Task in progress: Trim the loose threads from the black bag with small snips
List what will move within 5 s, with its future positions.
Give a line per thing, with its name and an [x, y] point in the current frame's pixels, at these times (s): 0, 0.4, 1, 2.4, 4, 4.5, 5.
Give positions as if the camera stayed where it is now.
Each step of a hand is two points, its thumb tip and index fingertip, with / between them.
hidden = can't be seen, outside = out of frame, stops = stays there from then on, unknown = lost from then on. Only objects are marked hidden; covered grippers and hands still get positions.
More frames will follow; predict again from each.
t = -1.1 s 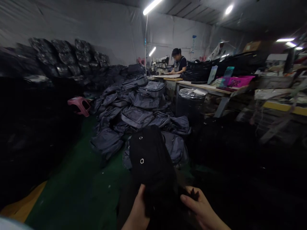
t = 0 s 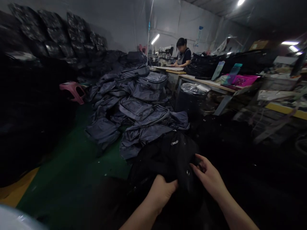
black bag: [166, 169] [165, 162] [165, 170] [169, 175] [132, 159] [123, 144] [130, 174]
small thread snips: [201, 167] [200, 169] [206, 168] [215, 181] [177, 156] [186, 158] [189, 167]
left hand: [184, 181]/[178, 170] [178, 168]/[175, 170] [149, 173]/[157, 170] [168, 139]/[169, 142] unknown
right hand: [191, 164]/[195, 155] [192, 167]/[189, 164] [194, 167]/[196, 162] [205, 181]/[197, 168] [172, 153]/[170, 160] [173, 163]/[173, 158] [188, 183]/[187, 181]

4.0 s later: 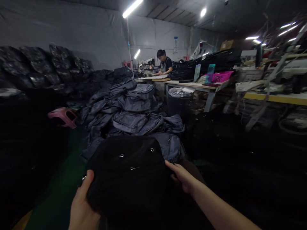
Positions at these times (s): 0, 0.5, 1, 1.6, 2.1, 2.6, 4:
black bag: [129, 177] [114, 166] [123, 195] [103, 213] [140, 196] [124, 202] [172, 181]
small thread snips: [172, 164] [176, 165] [180, 174] [186, 186] [195, 164] [203, 147] [239, 91]
right hand: [166, 161]/[167, 169] [164, 173]/[166, 168] [184, 189]/[184, 187] [175, 197]/[178, 188] unknown

